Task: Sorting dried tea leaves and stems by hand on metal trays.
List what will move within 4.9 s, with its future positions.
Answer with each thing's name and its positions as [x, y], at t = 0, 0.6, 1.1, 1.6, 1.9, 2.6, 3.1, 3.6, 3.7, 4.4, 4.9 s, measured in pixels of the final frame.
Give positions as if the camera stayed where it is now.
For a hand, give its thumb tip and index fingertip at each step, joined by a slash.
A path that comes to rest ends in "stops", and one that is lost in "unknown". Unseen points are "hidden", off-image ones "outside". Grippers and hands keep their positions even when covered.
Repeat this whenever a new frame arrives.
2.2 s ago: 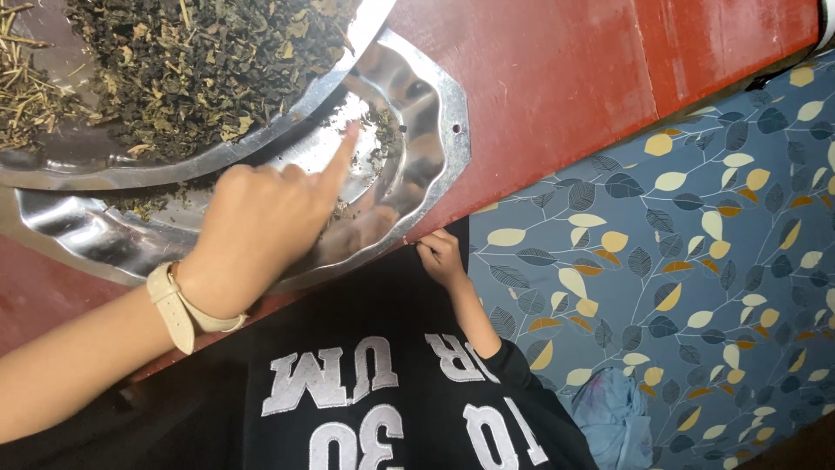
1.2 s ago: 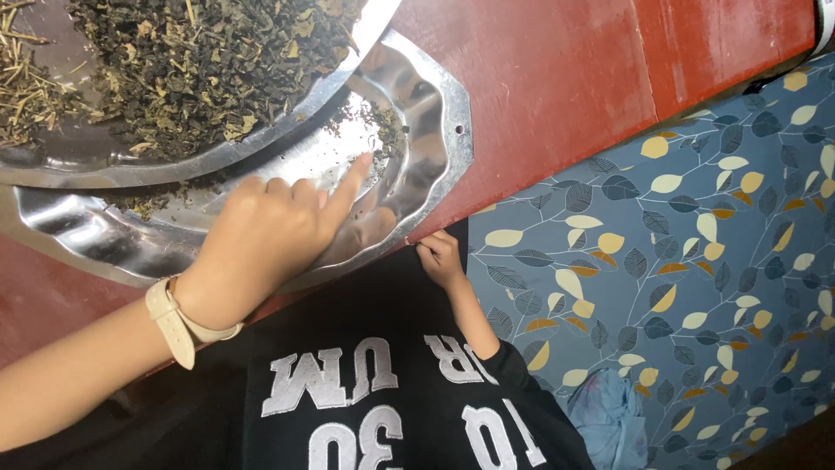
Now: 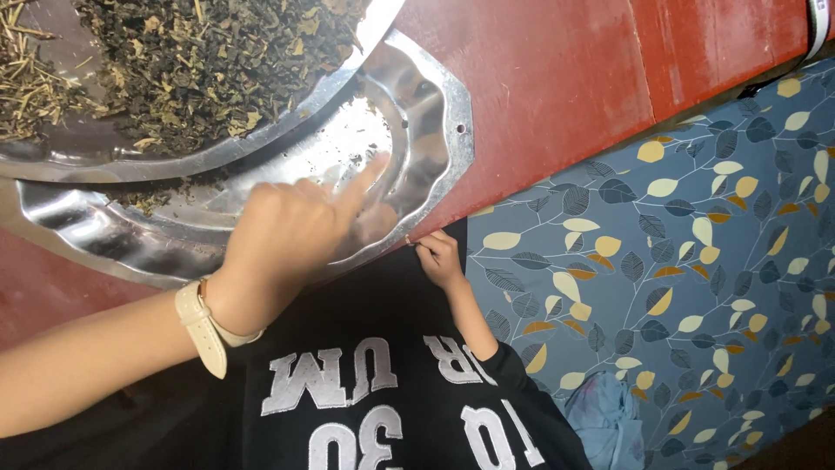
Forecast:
left hand: [322, 197]/[377, 161] [91, 271]/[111, 226] [225, 266]/[153, 182] [229, 301]/[206, 254] [153, 245]/[155, 238] [309, 265]/[286, 191] [303, 262]/[295, 191] [278, 228]/[263, 168] [261, 226]/[262, 170] [205, 219]/[254, 189] [217, 215]/[275, 204]
right hand: [425, 243]/[417, 249] [487, 303]/[475, 261] [381, 254]/[358, 174] [315, 180]/[281, 152] [373, 199]/[292, 164] [357, 181]/[302, 159] [361, 191]/[332, 161] [324, 240]/[269, 211] [309, 249]/[273, 218] [314, 269]/[287, 236] [352, 260]/[312, 236]

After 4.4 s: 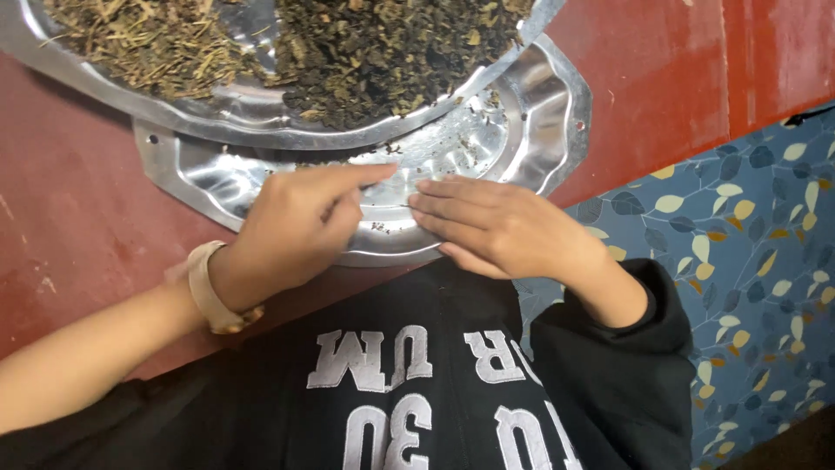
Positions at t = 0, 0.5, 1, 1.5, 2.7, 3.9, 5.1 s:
left hand: [345, 194]/[391, 170] [355, 191]/[408, 185] [354, 187]/[407, 192] [356, 193]/[404, 198] [352, 187]/[398, 196] [342, 177]/[385, 188] outside
right hand: [439, 249]/[412, 216] [471, 243]/[434, 219] [490, 223]/[451, 219] [481, 221]/[462, 210] [278, 50]/[260, 71] [496, 218]/[451, 216] unknown

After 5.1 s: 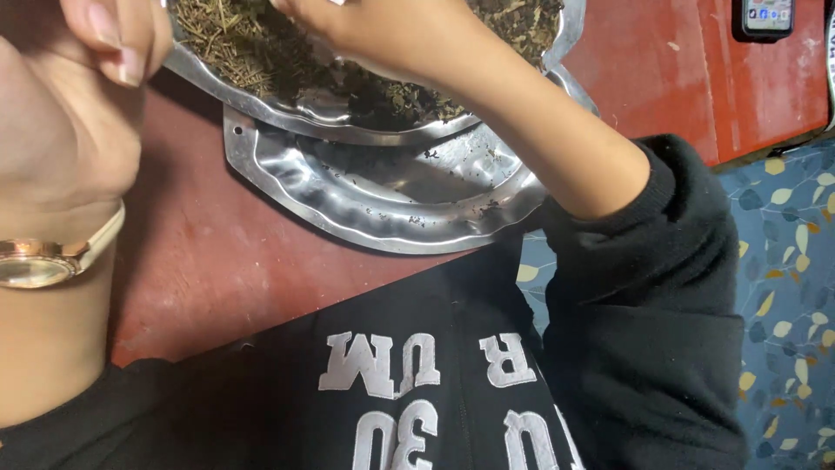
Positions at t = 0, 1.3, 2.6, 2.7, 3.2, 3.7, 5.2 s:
pile of small tea leaf fragments: hidden [359, 169] [420, 177] [421, 176] [411, 173] [433, 170] [466, 174]
left hand: outside/[97, 45] outside/[209, 23] [395, 275]/[392, 210] [393, 269]/[395, 209] [388, 271]/[394, 216] [385, 265]/[387, 222] [353, 267]/[372, 212]

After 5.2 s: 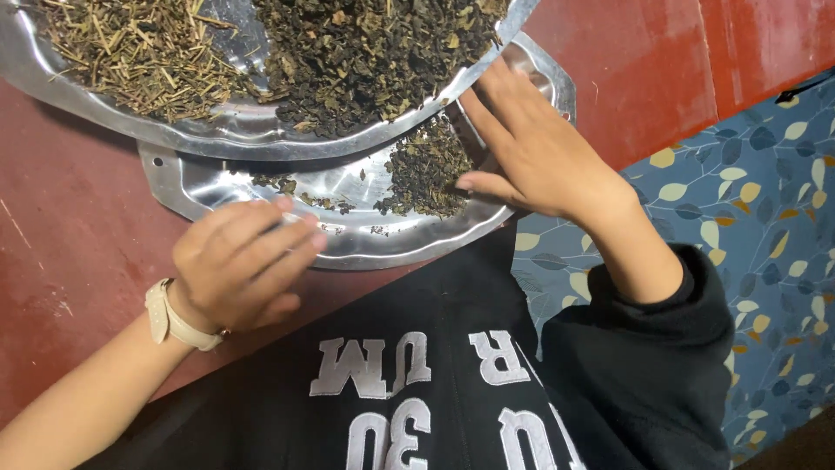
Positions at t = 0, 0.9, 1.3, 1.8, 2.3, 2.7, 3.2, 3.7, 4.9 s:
pile of small tea leaf fragments: [425, 174] [398, 190] [410, 177] [443, 175] [419, 176] [453, 168] [468, 157] [444, 148] [424, 139]
left hand: [297, 303]/[317, 235] [366, 227]/[347, 167] [340, 186]/[272, 208] [453, 198]/[445, 113] [340, 270]/[310, 176] [446, 267]/[421, 189] [316, 215]/[270, 167] [443, 261]/[443, 195] [376, 320]/[386, 294]
right hand: [456, 185]/[458, 90] [412, 235]/[367, 150] [468, 193]/[455, 99] [511, 254]/[487, 150] [546, 299]/[505, 220] [530, 311]/[492, 244] [487, 227]/[503, 154] [464, 161]/[455, 134] [467, 158]/[453, 141]

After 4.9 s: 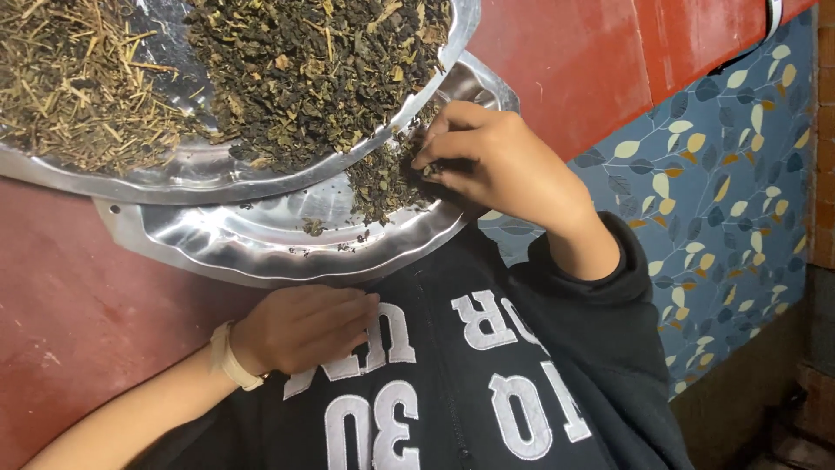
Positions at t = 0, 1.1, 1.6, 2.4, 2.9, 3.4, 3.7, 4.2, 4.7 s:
left hand: [363, 332]/[370, 309] [274, 243]/[337, 225] [275, 247]/[339, 233] [281, 253]/[343, 243] [285, 255]/[345, 248] [286, 258]/[346, 249] stops

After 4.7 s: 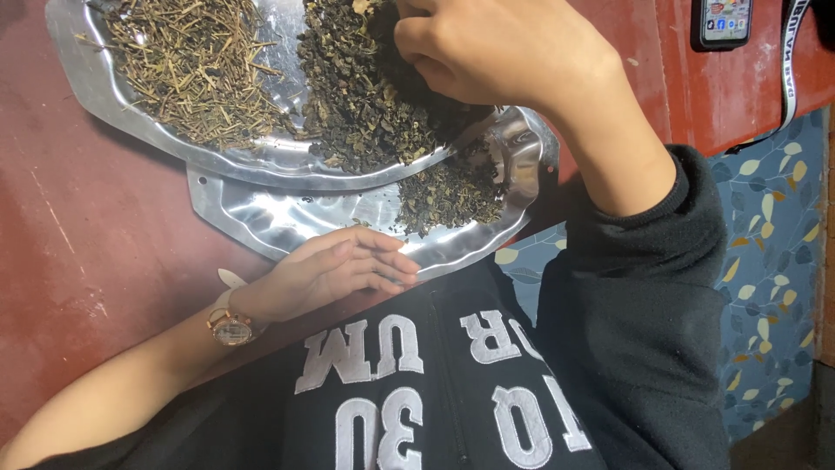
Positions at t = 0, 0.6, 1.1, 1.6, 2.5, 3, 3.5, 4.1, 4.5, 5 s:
pile of small tea leaf fragments: [450, 193] [450, 193] [450, 193] [450, 193] [450, 193] [450, 193] [429, 210] [453, 220] stops
pinch of dried tea leaves: hidden hidden hidden hidden hidden hidden hidden [461, 201] [476, 108] hidden
right hand: [427, 45]/[440, 53] [435, 38]/[437, 41] [424, 49]/[432, 57] [436, 54]/[435, 49] [353, 88]/[325, 57] [474, 245]/[484, 167] [420, 230]/[413, 191] [469, 211]/[455, 195] [481, 120]/[454, 109] [447, 63]/[437, 21]

